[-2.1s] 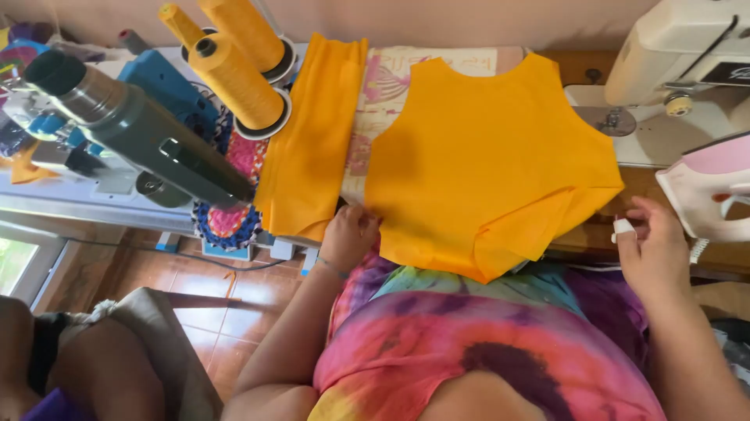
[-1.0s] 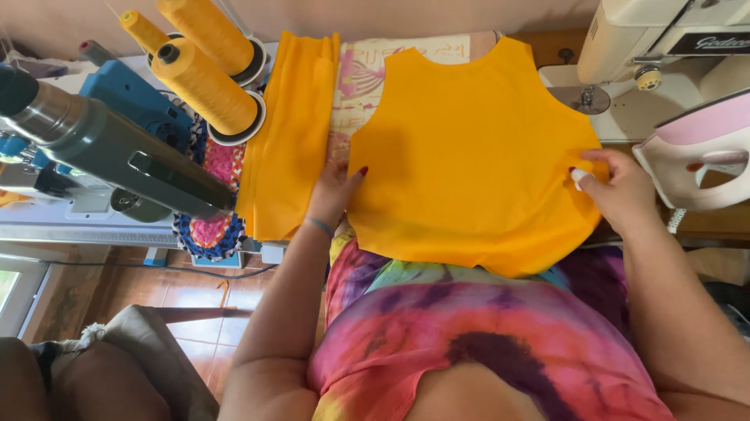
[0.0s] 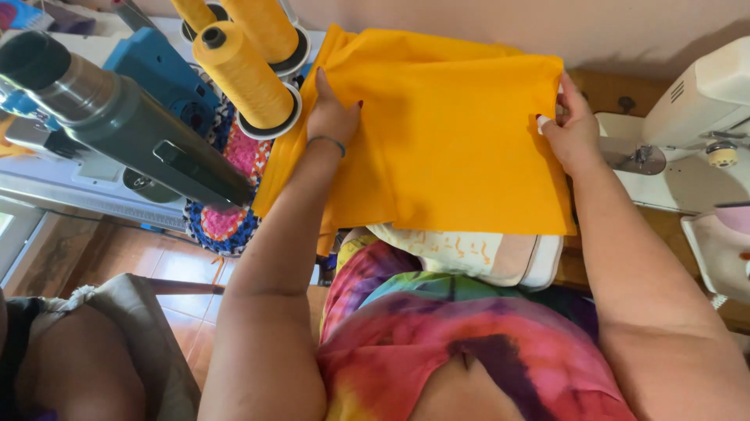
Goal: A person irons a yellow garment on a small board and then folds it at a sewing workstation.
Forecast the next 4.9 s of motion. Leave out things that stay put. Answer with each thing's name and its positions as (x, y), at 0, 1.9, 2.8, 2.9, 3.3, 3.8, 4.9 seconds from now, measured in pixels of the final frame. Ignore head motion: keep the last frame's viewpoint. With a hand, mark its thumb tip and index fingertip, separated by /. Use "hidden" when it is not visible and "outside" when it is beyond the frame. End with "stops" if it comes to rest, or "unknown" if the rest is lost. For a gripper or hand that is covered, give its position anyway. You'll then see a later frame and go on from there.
yellow sleeveless garment: (457, 140) (434, 157) stops
white and lilac iron: (722, 248) hidden (527, 148) (514, 139) (457, 176) (513, 179) (464, 163)
left hand: (354, 105)/(317, 70) outside (400, 279)/(405, 276) (399, 278)/(404, 274) stops

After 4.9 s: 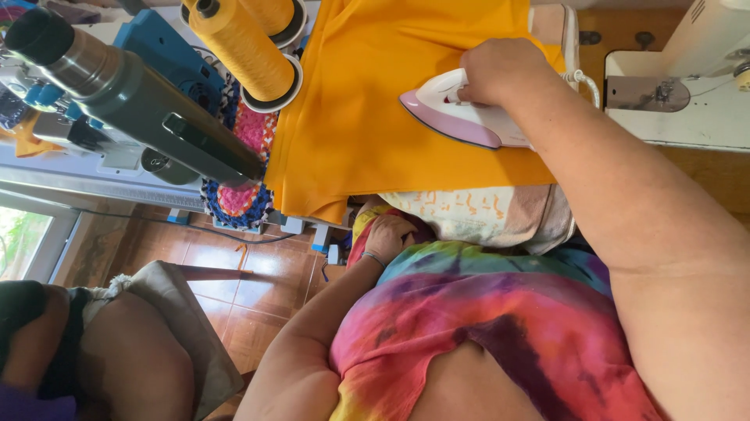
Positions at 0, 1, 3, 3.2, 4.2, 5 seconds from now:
white and lilac iron: (466, 113) (533, 88) outside stops
left hand: (411, 236)/(415, 231) (413, 235)/(417, 231) (408, 236)/(413, 230) (409, 237)/(414, 231) (361, 257)/(350, 232) (393, 237)/(402, 232)
right hand: (460, 95)/(479, 85) (529, 73)/(555, 58) unknown

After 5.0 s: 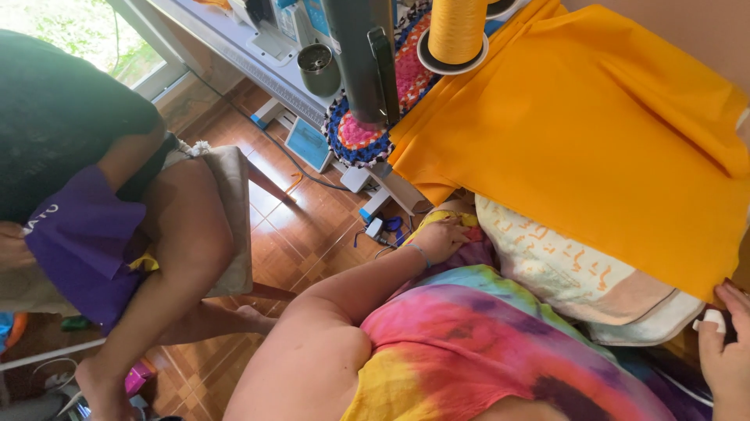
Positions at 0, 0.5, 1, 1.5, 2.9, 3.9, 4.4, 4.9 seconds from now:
yellow sleeveless garment: (604, 146) (604, 146) (604, 146) (610, 155) (613, 212) (656, 220) (683, 184) (672, 159)
left hand: (463, 242)/(472, 243) (489, 262)/(492, 254) (509, 237)/(522, 235) (492, 190)/(514, 177) (449, 218)/(463, 232) (601, 303)/(610, 282) (601, 285)/(601, 262) (547, 23)/(568, 13)
right hand: (715, 317)/(722, 287) (713, 319)/(723, 286) (706, 310)/(714, 283) (700, 305)/(718, 277) (732, 406)/(699, 382) (621, 234)/(622, 220) outside outside

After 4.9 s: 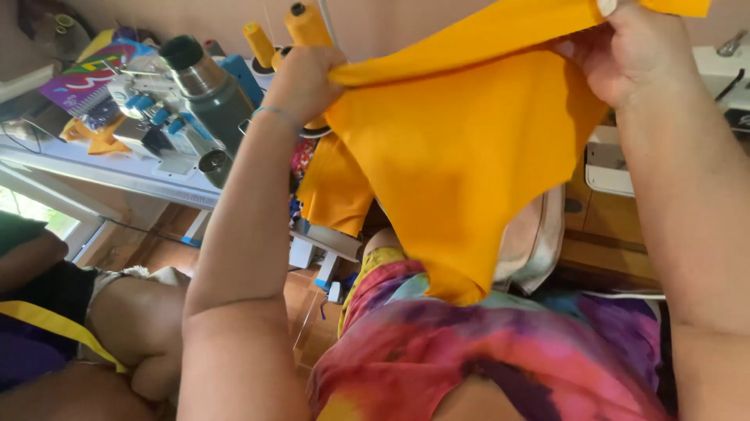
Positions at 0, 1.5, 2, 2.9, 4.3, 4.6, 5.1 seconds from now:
yellow sleeveless garment: (463, 134) (486, 197) (480, 197) (485, 196) (488, 177) (485, 189) (487, 186)
left hand: (337, 84)/(347, 75) (395, 260)/(403, 248) (391, 158)/(387, 153) (390, 200)/(371, 212) (414, 106)/(405, 81) (409, 141)/(405, 130) (400, 157)/(391, 157)
right hand: outside (595, 274)/(606, 264) (574, 171)/(583, 167) (588, 225)/(595, 200) (566, 96)/(571, 66) (551, 151)/(556, 145) (562, 178)/(570, 175)

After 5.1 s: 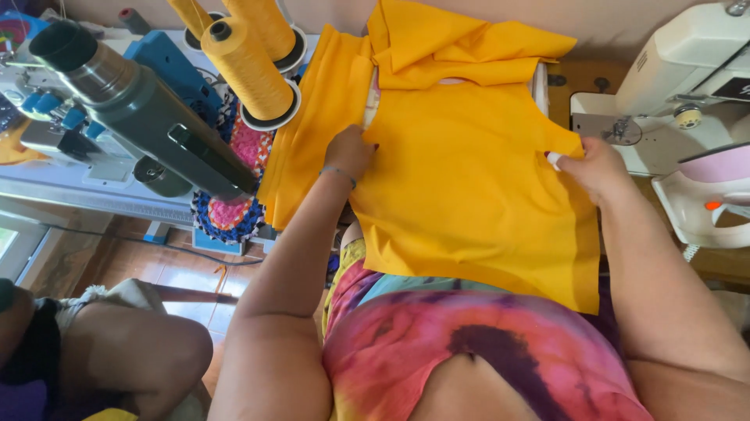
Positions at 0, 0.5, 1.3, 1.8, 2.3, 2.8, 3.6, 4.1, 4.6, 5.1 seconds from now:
left hand: (371, 145)/(362, 146) (351, 161)/(348, 165) (456, 198)/(449, 152) (541, 243)/(566, 197) unknown
right hand: (550, 159)/(558, 154) (561, 190)/(570, 176) (577, 256)/(581, 225) (736, 303)/(743, 302) outside outside (745, 215)/outside outside outside (749, 217)/outside

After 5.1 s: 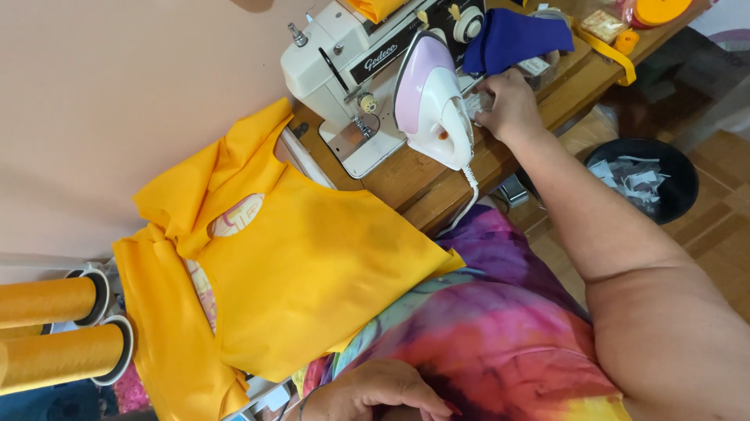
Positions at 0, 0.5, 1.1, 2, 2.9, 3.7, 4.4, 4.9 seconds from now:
small white label: (478, 105) (504, 102) (354, 306) (259, 229) (254, 231) (247, 234) stops
left hand: outside/(446, 413) outside/(430, 412) (349, 322)/(340, 305) (252, 252)/(236, 233) (250, 256)/(244, 239) (259, 257)/(246, 237) stops
right hand: (475, 115)/(474, 93) (522, 111)/(518, 97) (371, 306)/(367, 297) (271, 221)/(265, 216) (261, 226)/(259, 219) (276, 261)/(261, 237) stops

